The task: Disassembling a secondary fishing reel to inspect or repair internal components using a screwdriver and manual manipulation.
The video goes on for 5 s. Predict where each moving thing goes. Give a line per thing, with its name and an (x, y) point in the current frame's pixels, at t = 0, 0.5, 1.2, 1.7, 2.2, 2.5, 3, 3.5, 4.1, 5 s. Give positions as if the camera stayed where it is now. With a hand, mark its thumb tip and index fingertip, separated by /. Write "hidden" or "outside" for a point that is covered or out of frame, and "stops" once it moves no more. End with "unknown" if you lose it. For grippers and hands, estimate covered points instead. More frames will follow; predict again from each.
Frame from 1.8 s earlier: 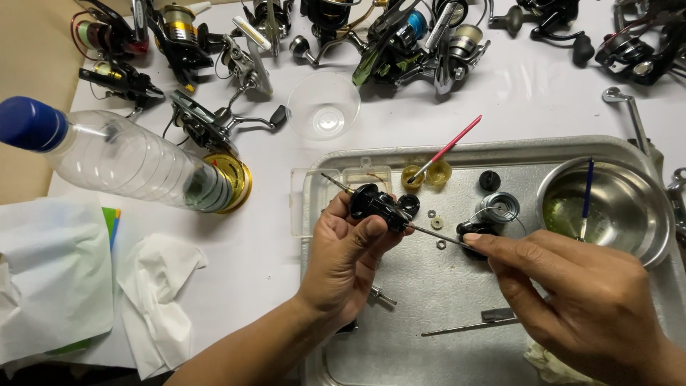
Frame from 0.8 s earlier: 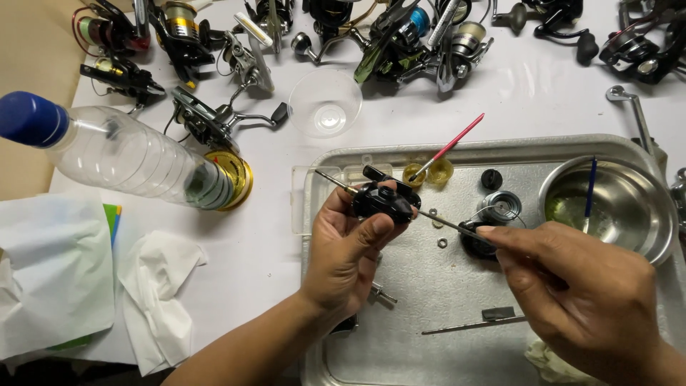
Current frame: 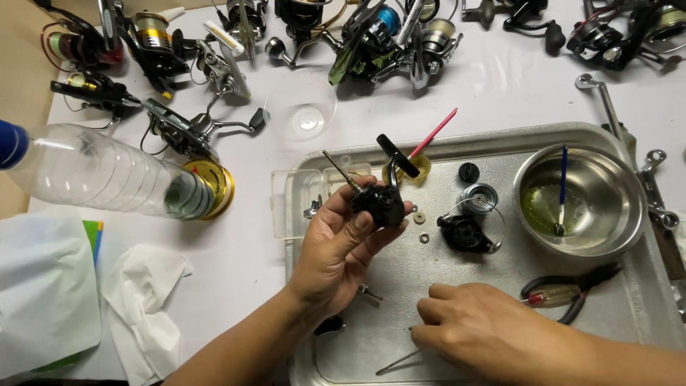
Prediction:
black fishing reel body with shaft: (379, 205) (415, 247) (427, 266) (428, 268) (426, 255) (418, 241) (395, 217) (380, 206) (383, 209) (399, 225)
red-handled screwdriver: (427, 347) (451, 366) stops
black reel side cover: hidden hidden hidden hidden (447, 266) (477, 241) (468, 245) (436, 264) (418, 284) (419, 282)
left hand: (370, 216)/(372, 185) (409, 270)/(409, 222) (418, 278)/(417, 250) (418, 278)/(414, 252) (419, 274)/(421, 235) (401, 246)/(418, 220) (376, 220)/(393, 198) (360, 209)/(373, 187) (364, 212)/(379, 181) (379, 222)/(378, 210)
right hand: (430, 347)/(441, 344) (425, 294)/(439, 232) (434, 285)/(436, 241) (435, 283)/(442, 248) (438, 289)/(452, 252) (463, 278)/(472, 236) (478, 260)/(461, 223) (456, 276)/(429, 240) (425, 307)/(413, 273) (424, 293)/(411, 286)

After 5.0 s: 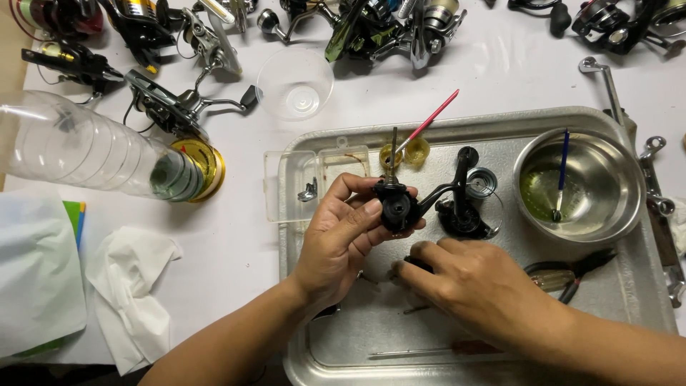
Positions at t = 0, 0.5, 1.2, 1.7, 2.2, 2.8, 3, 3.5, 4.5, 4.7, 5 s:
black fishing reel body with shaft: (398, 208) (418, 227) (424, 238) (424, 238) (422, 236) (429, 243) (431, 253) (442, 260) (446, 261) stops
left hand: (378, 205)/(376, 192) (403, 229)/(393, 211) (411, 239)/(393, 220) (411, 239)/(394, 217) (412, 237)/(391, 215) (412, 241)/(414, 221) (415, 245)/(426, 228) (422, 255)/(436, 239) (426, 254)/(445, 242) (427, 256)/(445, 243) (432, 258)/(448, 244)
right hand: (421, 278)/(408, 271) (445, 235)/(449, 225) (441, 241)/(443, 229) (442, 237)/(445, 233) (439, 239)/(442, 230) (487, 215)/(496, 192) (482, 229)/(475, 190) (464, 252)/(467, 243) (472, 254)/(478, 257) stops

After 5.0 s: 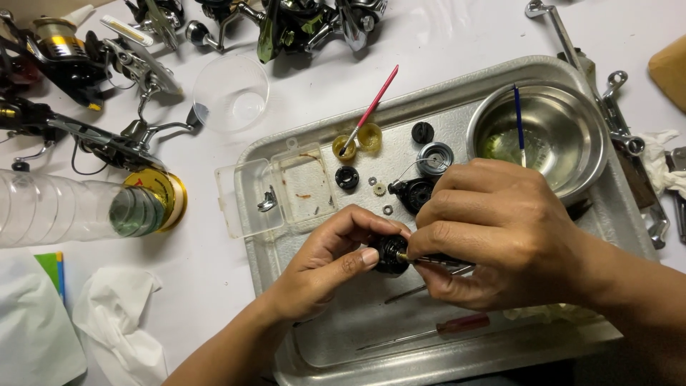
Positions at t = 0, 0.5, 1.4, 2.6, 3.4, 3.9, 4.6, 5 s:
black fishing reel body with shaft: (389, 254) (388, 252) (386, 246) (383, 239) (382, 234) (383, 248) (380, 245) (376, 243)
left hand: (375, 253)/(395, 235) (380, 259)/(376, 231) (371, 255)/(371, 236) (375, 250)/(367, 235) (379, 255)/(368, 222) (369, 246)/(367, 240) (360, 241)/(362, 233) (357, 238)/(355, 235)
right hand: (403, 248)/(415, 252) (403, 280)/(405, 219) (390, 275)/(384, 214) (382, 261)/(381, 221) (389, 264)/(379, 217) (384, 259)/(380, 231) (376, 257)/(385, 231) (373, 253)/(382, 230)

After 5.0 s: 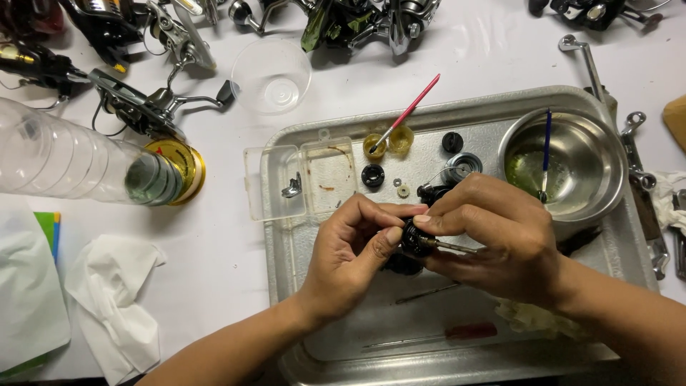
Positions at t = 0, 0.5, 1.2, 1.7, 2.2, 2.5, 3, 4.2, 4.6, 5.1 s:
black fishing reel body with shaft: (417, 239) (415, 235) (419, 233) (414, 230) (418, 232) (415, 225) (416, 231) (417, 238) (418, 235) (424, 242)
left hand: (399, 232)/(395, 230) (395, 229)/(394, 227) (411, 249)/(401, 226) (406, 244)/(391, 242) (406, 244)/(398, 222) (401, 235)/(397, 209) (398, 229)/(401, 221) (398, 230)/(403, 226) (402, 233)/(404, 226) (401, 248)/(403, 243)
right hand: (414, 248)/(426, 227) (411, 247)/(426, 226) (419, 253)/(426, 218) (412, 266)/(423, 219) (413, 271)/(422, 209) (406, 261)/(414, 205) (413, 259)/(416, 214) (415, 255)/(421, 226) (415, 254)/(422, 225) (415, 272)/(427, 234)

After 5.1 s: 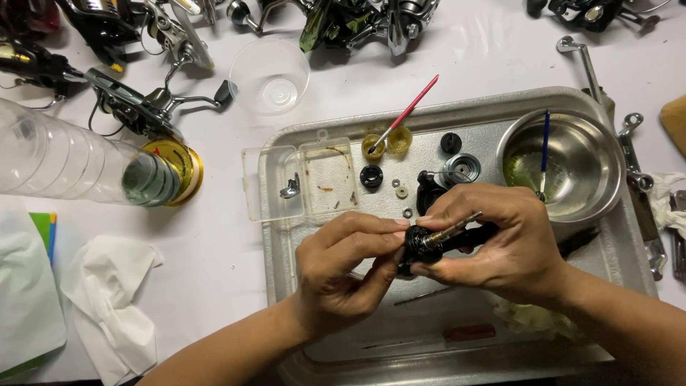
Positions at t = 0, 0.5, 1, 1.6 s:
left hand: (399, 249)/(401, 244) (397, 237)/(401, 234) (398, 235)/(405, 228) (401, 232)/(402, 227)
right hand: (413, 273)/(425, 235) (413, 260)/(426, 228) (410, 258)/(421, 223) (420, 264)/(420, 220)

